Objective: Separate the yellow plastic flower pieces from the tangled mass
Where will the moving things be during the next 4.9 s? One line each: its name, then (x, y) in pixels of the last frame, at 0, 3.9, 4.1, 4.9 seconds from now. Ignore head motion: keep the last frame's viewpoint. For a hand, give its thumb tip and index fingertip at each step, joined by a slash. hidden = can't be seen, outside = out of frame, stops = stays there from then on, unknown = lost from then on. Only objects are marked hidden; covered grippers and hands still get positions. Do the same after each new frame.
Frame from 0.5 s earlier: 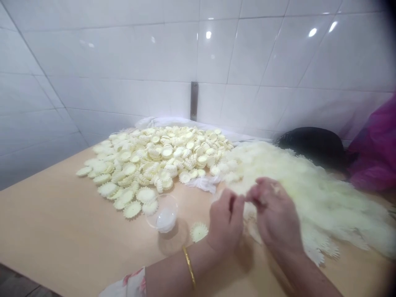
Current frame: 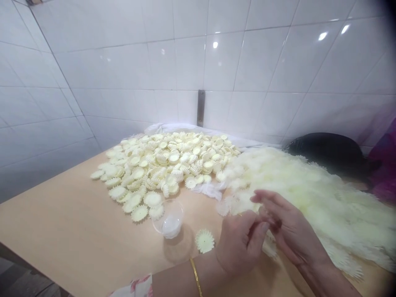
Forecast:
right hand: (263, 196)/(259, 196) (231, 202)/(230, 212) (240, 198)/(241, 212) (218, 186)/(208, 180)

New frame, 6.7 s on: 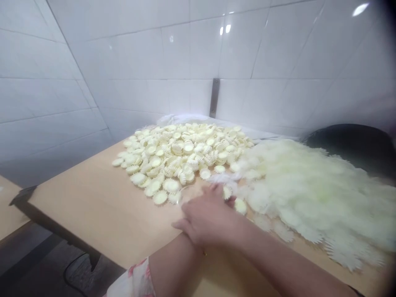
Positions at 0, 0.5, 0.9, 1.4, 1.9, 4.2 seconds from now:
pale yellow plastic flower piece: hidden hidden hidden (235, 193) (224, 194) (242, 200)
right hand: (175, 223)/(195, 227) (221, 197)/(212, 202) (246, 209)/(228, 199) (243, 188)/(238, 189) (230, 197)/(223, 179) (233, 170)/(232, 178)

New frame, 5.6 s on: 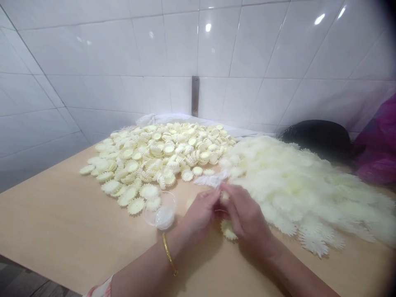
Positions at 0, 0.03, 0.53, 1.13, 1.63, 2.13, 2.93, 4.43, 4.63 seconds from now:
pale yellow plastic flower piece: (224, 198) (225, 198) (227, 199) (231, 204) (220, 206) (222, 207) (192, 207) stops
left hand: (224, 188)/(228, 198) (225, 188)/(229, 201) (230, 191)/(229, 199) (227, 190)/(230, 199) (213, 181)/(216, 188) (233, 209)/(226, 210) (254, 232)/(253, 242) (280, 255)/(253, 258) (282, 257)/(251, 254)
right hand: (227, 202)/(218, 186) (227, 201)/(219, 188) (235, 192)/(224, 185) (238, 190)/(229, 193) (237, 185)/(234, 198) (246, 180)/(246, 186) (248, 177)/(249, 198) (200, 170)/(200, 175) (196, 172)/(197, 176)

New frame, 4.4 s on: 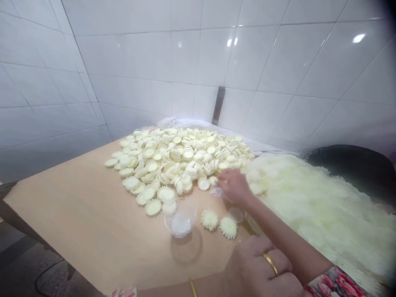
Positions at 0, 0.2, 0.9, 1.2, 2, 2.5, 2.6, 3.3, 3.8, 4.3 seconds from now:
pale yellow plastic flower piece: (228, 228) (228, 228) (228, 228) (228, 228) (228, 228) (228, 228) (228, 228) (228, 228) (274, 281) (279, 229)
pale yellow plastic flower piece: hidden hidden (272, 208) (272, 212) (276, 218) (279, 222) (280, 222) (231, 203) hidden hidden
left hand: outside/(284, 295) outside/(280, 289) (272, 243)/(267, 256) (264, 222)/(261, 232) (257, 218)/(261, 219) (272, 238)/(275, 225) (279, 244)/(280, 221) (231, 188)/(229, 212) (234, 195)/(235, 201) (244, 226)/(242, 231)
right hand: (219, 180)/(218, 185) (214, 181)/(214, 185) (274, 199)/(268, 206) (279, 207)/(270, 210) (282, 206)/(273, 212) (280, 204)/(272, 214) (284, 203)/(270, 213) (290, 230)/(274, 228) (288, 296)/outside (291, 224)/(291, 238)

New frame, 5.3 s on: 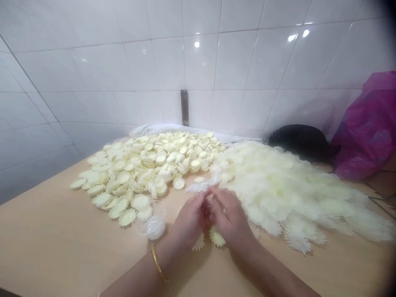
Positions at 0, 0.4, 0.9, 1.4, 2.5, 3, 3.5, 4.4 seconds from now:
pale yellow plastic flower piece: hidden (209, 196) (209, 201) (204, 194) (225, 208) (232, 208) (217, 205) (221, 194)
left hand: (209, 191)/(218, 194) (210, 195)/(210, 198) (213, 198)/(212, 202) (201, 189)/(209, 189) (199, 192)/(199, 193) (209, 194)/(205, 209) (216, 205)/(214, 207) (212, 203)/(214, 210)
right hand: (212, 198)/(206, 189) (212, 205)/(207, 187) (209, 214)/(207, 191) (210, 179)/(205, 181) (230, 201)/(228, 201) (228, 206)/(224, 206) (220, 211)/(214, 193) (218, 192)/(222, 201)

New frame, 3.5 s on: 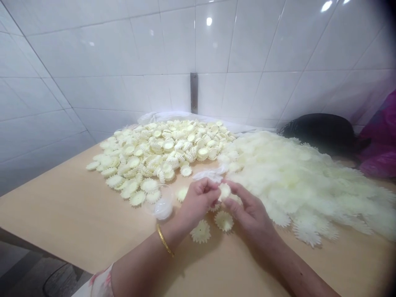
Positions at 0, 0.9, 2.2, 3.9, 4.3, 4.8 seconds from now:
pale yellow plastic flower piece: (224, 192) (229, 182) (200, 176) hidden (214, 186) (219, 185)
left hand: (222, 192)/(221, 194) (218, 190)/(220, 197) (198, 170)/(208, 175) (197, 174)/(207, 179) (214, 179)/(221, 184) (217, 182)/(217, 195)
right hand: (227, 198)/(221, 181) (225, 180)/(229, 189) (213, 181)/(201, 173) (195, 200)/(186, 199) (221, 187)/(214, 184) (219, 186)/(216, 180)

